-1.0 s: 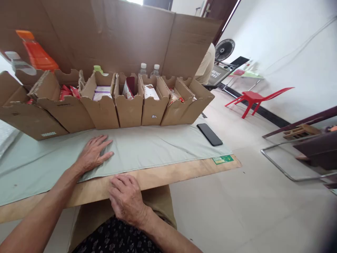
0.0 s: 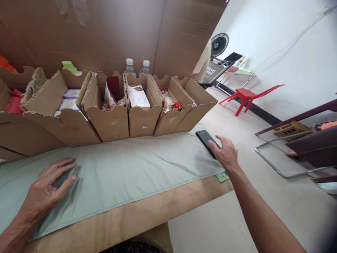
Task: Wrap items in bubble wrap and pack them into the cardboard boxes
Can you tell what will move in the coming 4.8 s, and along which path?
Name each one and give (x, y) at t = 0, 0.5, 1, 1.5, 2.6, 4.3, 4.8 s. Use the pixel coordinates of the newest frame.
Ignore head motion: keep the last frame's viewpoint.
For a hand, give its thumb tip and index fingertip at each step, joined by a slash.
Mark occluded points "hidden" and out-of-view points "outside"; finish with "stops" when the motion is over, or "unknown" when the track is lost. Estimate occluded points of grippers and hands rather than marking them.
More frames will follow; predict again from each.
cardboard box holding a white carton: (198, 105) (199, 110) (209, 178) (206, 168) (142, 130) stops
left hand: (73, 173)/(76, 167) (74, 173)/(77, 167) (72, 179)/(75, 171) (180, 225)/(169, 175) (109, 181)/(93, 157) outside outside
right hand: (209, 139)/(213, 134) (204, 119)/(200, 119) outside/(272, 219) unknown

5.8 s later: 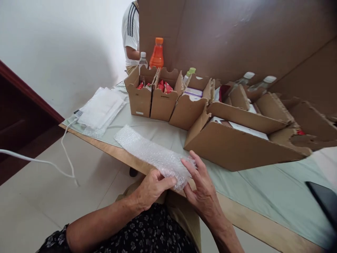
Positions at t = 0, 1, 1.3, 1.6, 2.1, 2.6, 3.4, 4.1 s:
bubble wrap sheet: (155, 156) (199, 173) (198, 171) (196, 174) (175, 165) (174, 153) (171, 148) (169, 148)
left hand: (181, 178)/(181, 182) (180, 185)/(191, 175) (156, 156)/(158, 146) (157, 153)/(153, 152) (173, 127)/(176, 120) (155, 162)/(164, 152) (160, 164)/(164, 146) (159, 158)/(163, 150)
right hand: (187, 175)/(179, 159) (223, 194)/(217, 183) (243, 195)/(243, 187) (235, 184)/(234, 188) (184, 206)/(186, 187) (193, 181)/(179, 174) (175, 175)/(169, 167) (176, 172)/(169, 165)

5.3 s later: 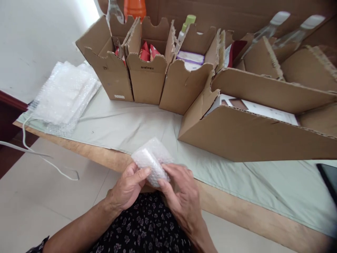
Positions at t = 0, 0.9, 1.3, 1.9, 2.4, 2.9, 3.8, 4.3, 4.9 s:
cardboard box holding a white carton: (255, 119) (255, 119) (255, 119) (255, 119) (255, 119) (256, 127) (291, 177) outside outside
bubble wrap sheet: (152, 160) (259, 167) (237, 127) (218, 91) (218, 102) stops
left hand: (152, 166)/(157, 159) (185, 184)/(183, 154) (197, 165)/(204, 134) (195, 162)/(205, 136) (189, 152)/(191, 126) (208, 143)/(200, 114) (202, 202)/(201, 162) outside/(281, 249) (245, 223)/(274, 196)
right hand: (164, 178)/(162, 168) (277, 187)/(300, 157) unknown

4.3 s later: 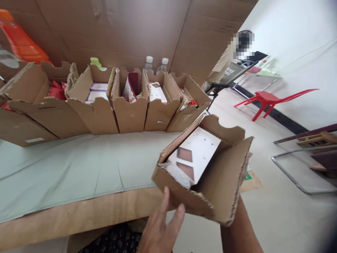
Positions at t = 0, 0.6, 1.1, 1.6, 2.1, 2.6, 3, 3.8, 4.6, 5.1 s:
cardboard box holding a white carton: (203, 165) (220, 167) (230, 158) (223, 126) (214, 108) (210, 102) stops
cardboard box holding a rice cracker bag: (189, 102) (189, 102) (189, 102) (189, 102) (189, 102) (189, 103) (225, 162) (139, 128) (139, 125) (139, 125)
left hand: outside/(182, 205) (172, 200)/(175, 169) (196, 193)/(203, 165) (191, 175)/(196, 157) (190, 183)/(191, 169) (189, 181)/(192, 168) (168, 161)/(165, 137) (115, 158)/(96, 137) (21, 172)/(19, 158) outside

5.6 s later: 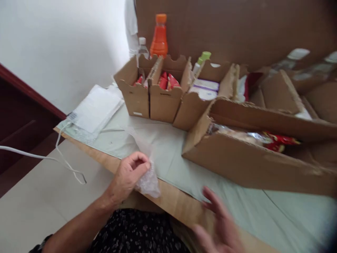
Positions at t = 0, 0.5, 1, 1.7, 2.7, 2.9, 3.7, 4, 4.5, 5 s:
bubble wrap sheet: (144, 163) (221, 204) (219, 206) (219, 212) (161, 167) (160, 164) (159, 166) (162, 167) (161, 172) (159, 168)
left hand: (153, 163)/(147, 165) (181, 194)/(189, 190) (181, 198)/(189, 196) (167, 186)/(174, 191) (142, 196)/(150, 189) (144, 180)/(149, 175) (144, 190)/(150, 177) (147, 179)/(153, 173) (149, 184)/(157, 180) (148, 178)/(145, 158)
right hand: (201, 223)/(212, 194) (244, 218)/(248, 198) (230, 232)/(225, 220) outside (164, 195)/(158, 190) (168, 189)/(170, 177) (166, 190)/(158, 185) (170, 190)/(168, 179) (169, 187)/(166, 177) (171, 178)/(163, 170)

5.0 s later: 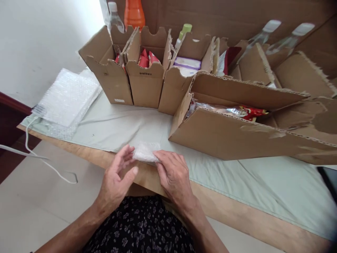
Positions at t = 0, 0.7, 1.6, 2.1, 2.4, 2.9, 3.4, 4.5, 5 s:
cardboard box holding a rice cracker bag: (240, 119) (240, 119) (240, 119) (240, 119) (240, 119) (243, 124) (201, 157) (245, 143) (224, 147)
bubble wrap sheet: (146, 153) (181, 197) hidden (252, 138) (304, 178) stops
left hand: (135, 164)/(131, 145) (173, 197)/(187, 178) (168, 170)/(177, 161) unknown
right hand: (159, 159)/(151, 154) (169, 205)/(178, 170) unknown

